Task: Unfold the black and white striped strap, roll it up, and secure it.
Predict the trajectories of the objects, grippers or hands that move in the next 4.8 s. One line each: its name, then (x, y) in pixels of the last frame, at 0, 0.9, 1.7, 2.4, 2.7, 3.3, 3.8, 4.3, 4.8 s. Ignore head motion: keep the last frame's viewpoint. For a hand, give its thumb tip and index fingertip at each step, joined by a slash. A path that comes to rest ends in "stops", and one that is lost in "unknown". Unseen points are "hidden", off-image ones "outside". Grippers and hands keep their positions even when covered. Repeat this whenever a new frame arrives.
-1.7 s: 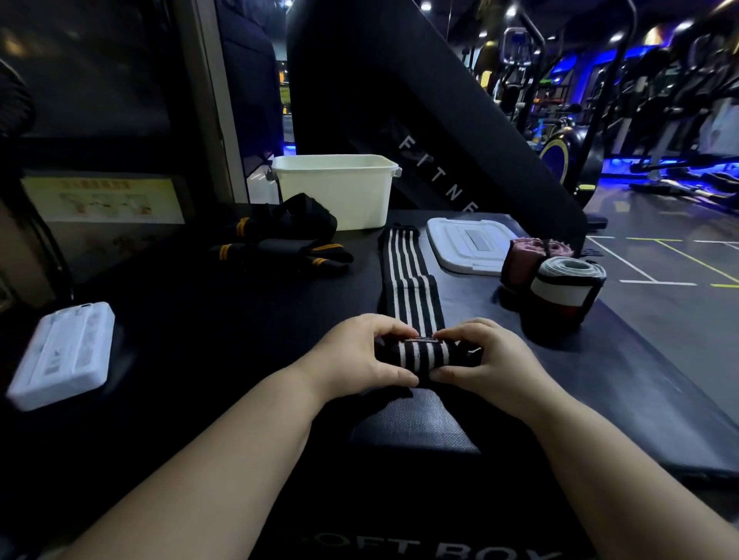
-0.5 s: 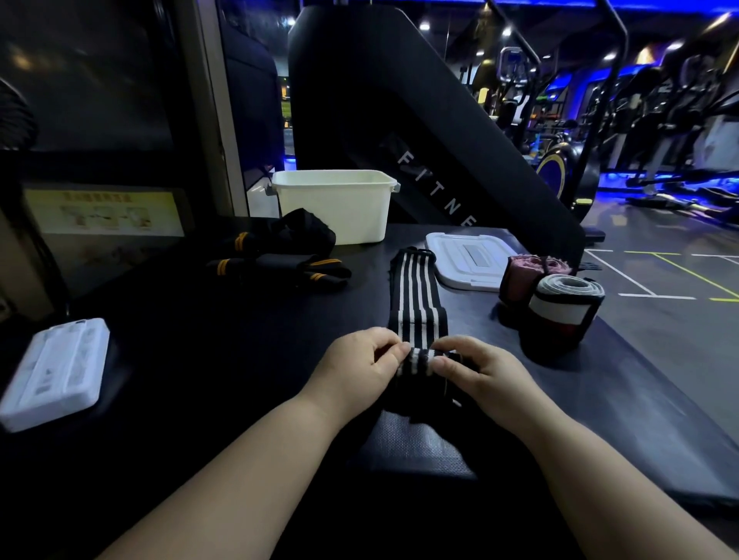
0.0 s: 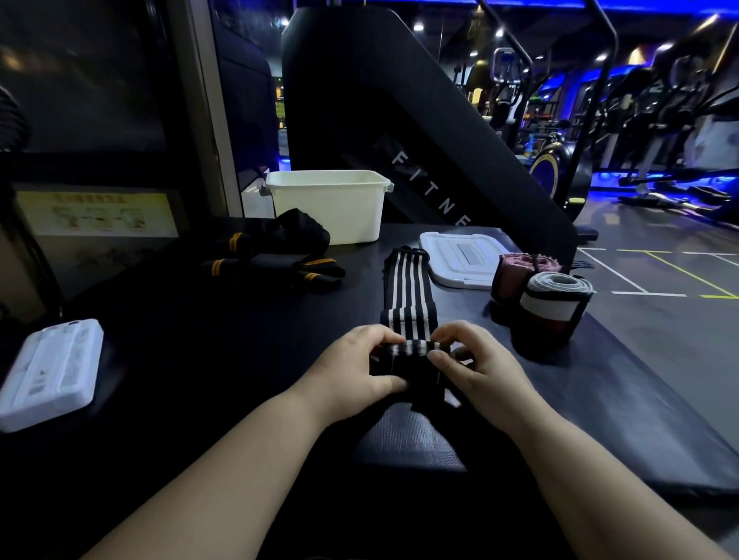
black and white striped strap: (410, 320) (408, 320) (407, 333) (401, 343) (404, 346) (404, 341) (401, 317) stops
left hand: (405, 380)/(406, 338) (407, 371)/(410, 331) (410, 387)/(415, 345) (407, 377)/(414, 345) (408, 371)/(415, 342) (406, 362)/(404, 345) (412, 341)/(403, 349) (402, 319)/(408, 314) (404, 340)/(405, 307)
right hand: (425, 356)/(430, 343) (425, 363)/(419, 334) (428, 319)/(438, 322) (401, 329)/(399, 303) (400, 328)/(400, 298) (401, 319)/(402, 313) (418, 331)/(415, 327) (417, 322)/(414, 314) (411, 349)/(414, 311)

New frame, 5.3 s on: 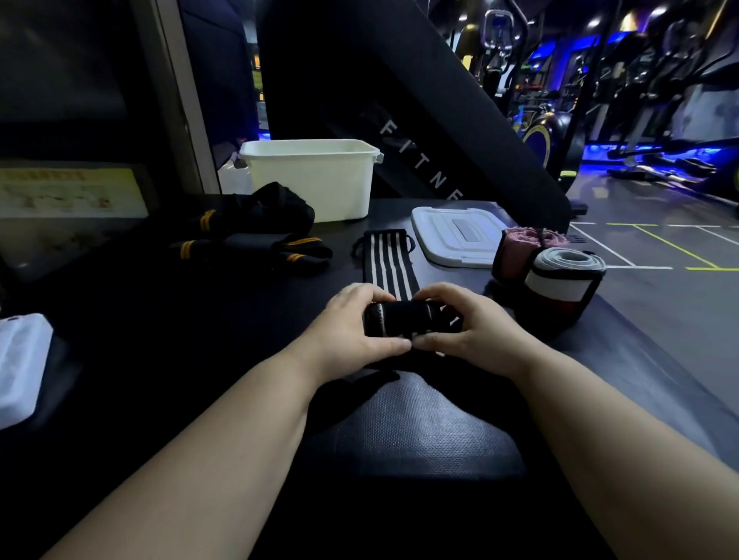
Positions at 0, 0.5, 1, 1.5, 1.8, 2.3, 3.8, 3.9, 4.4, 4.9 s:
left hand: (405, 340)/(395, 300) (405, 318)/(397, 302) (396, 298)/(375, 330) (391, 297)/(394, 296) (390, 292)/(391, 302) (403, 342)/(395, 293) (404, 318)/(395, 286) (403, 311)/(398, 290) (397, 300)/(398, 287) (397, 327)/(393, 281)
right hand: (411, 343)/(412, 301) (414, 345)/(413, 295) (419, 331)/(410, 310) (412, 317)/(406, 298) (412, 354)/(410, 301) (415, 340)/(412, 301) (416, 322)/(417, 299) (416, 321)/(416, 304) (417, 315)/(422, 293) (414, 325)/(417, 292)

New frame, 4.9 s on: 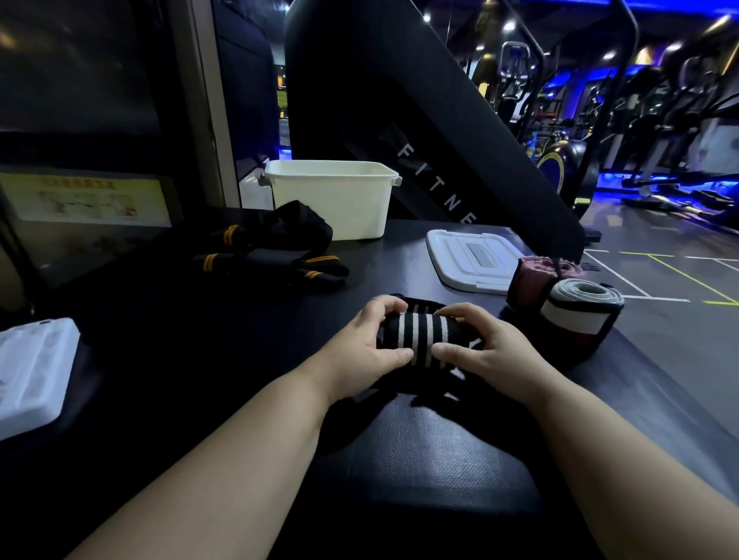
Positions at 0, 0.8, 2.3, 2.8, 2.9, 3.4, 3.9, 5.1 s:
left hand: (413, 350)/(410, 304) (419, 334)/(413, 309) (415, 304)/(404, 303) (406, 294)/(417, 305) (408, 296)/(419, 308) (406, 290)/(417, 310) (413, 295)/(424, 296) (436, 343)/(427, 300)
right hand: (430, 350)/(434, 317) (442, 332)/(444, 328) (430, 343)/(417, 307) (436, 303)/(419, 319) (440, 293)/(416, 312) (437, 299)/(433, 321) (438, 299)/(439, 286) (452, 294)/(453, 302)

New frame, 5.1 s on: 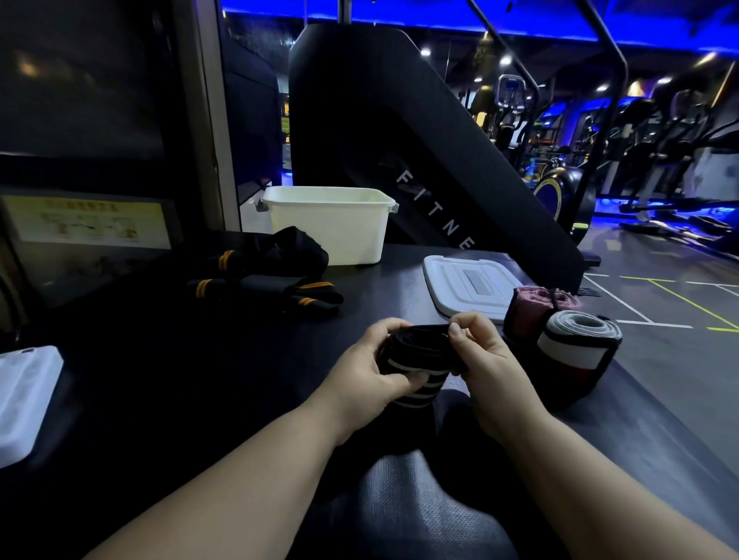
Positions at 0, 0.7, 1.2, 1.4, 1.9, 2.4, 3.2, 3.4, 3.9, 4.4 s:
black and white striped strap: (419, 363) (397, 352) (404, 359) (407, 363) (410, 368) stops
left hand: (428, 378)/(419, 332) (413, 359)/(390, 323) (408, 364)/(404, 324) (411, 367)/(405, 327) (418, 371)/(414, 329) (413, 377)/(403, 347) (407, 372)/(372, 359) (401, 374)/(380, 346) (403, 375)/(396, 327) (409, 381)/(403, 327)
right hand: (445, 327)/(445, 335) (426, 342)/(419, 356) (427, 355)/(442, 330) (420, 363)/(429, 324) (426, 369)/(411, 345) (417, 373)/(408, 324) (418, 373)/(414, 332) (423, 372)/(416, 330) (420, 390)/(424, 323) (409, 403)/(415, 341)

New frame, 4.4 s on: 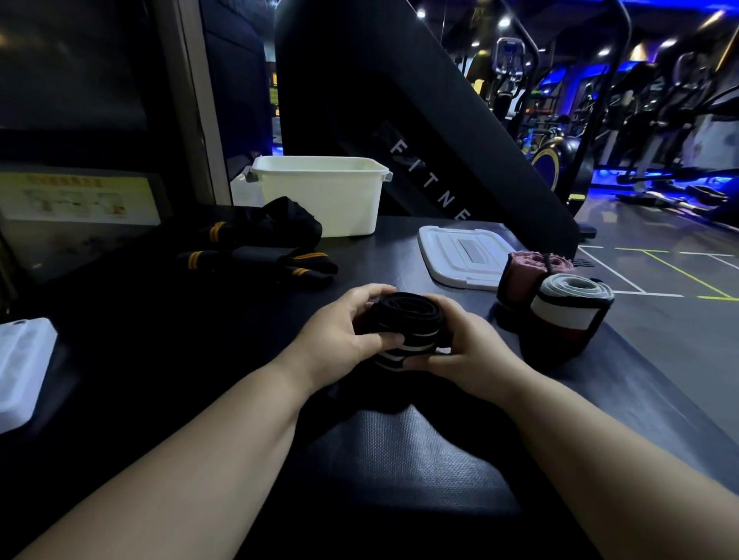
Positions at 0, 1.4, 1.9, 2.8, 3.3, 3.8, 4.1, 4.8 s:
black and white striped strap: (408, 330) (412, 308) (413, 319) (417, 341) (417, 341) (413, 331) (411, 330) (414, 351)
left hand: (403, 343)/(397, 291) (392, 316)/(373, 296) (395, 313)/(392, 306) (349, 275)/(339, 279) (360, 278)/(368, 287) (378, 284)/(375, 313) (384, 306)/(384, 314) (396, 313)/(395, 326)
right hand: (403, 365)/(409, 305) (411, 344)/(434, 280) (416, 353)/(416, 289) (436, 376)/(402, 323) (440, 373)/(402, 325) (419, 361)/(408, 315) (407, 369)/(420, 316) (417, 394)/(401, 328)

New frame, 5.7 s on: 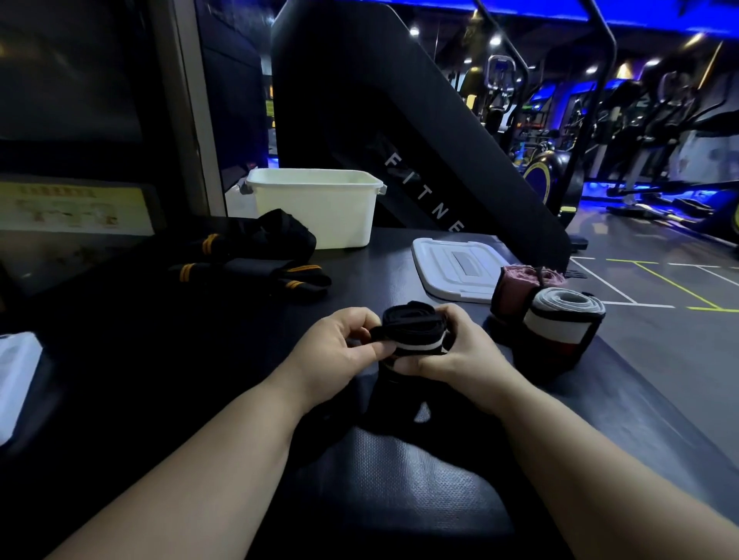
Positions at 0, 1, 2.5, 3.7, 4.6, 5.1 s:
black and white striped strap: (412, 339) (414, 335) (404, 333) (400, 337) (404, 347) (518, 379)
left hand: (393, 344)/(386, 345) (395, 354)/(386, 352) (396, 334)/(390, 319) (386, 333)/(374, 306) (386, 336)/(392, 319) (512, 368)/(513, 349)
right hand: (393, 371)/(416, 323) (407, 341)/(421, 314) (399, 345)/(405, 309) (417, 349)/(409, 315) (418, 342)/(408, 322) (504, 421)/(510, 354)

